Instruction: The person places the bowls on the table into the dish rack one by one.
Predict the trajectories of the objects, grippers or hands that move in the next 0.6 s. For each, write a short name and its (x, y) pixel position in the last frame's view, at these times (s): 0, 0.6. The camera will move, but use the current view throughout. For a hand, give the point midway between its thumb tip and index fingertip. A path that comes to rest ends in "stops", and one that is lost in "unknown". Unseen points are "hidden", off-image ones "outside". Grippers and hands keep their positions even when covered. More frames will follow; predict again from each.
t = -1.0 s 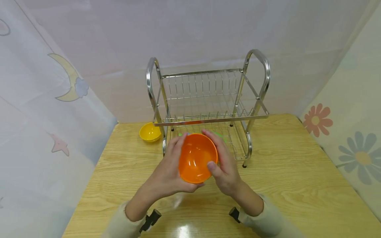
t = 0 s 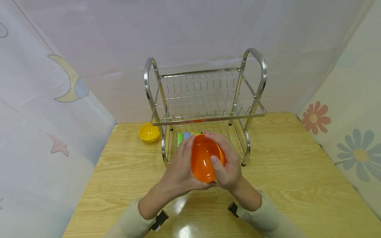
orange plastic bowl: (207, 158) (214, 153)

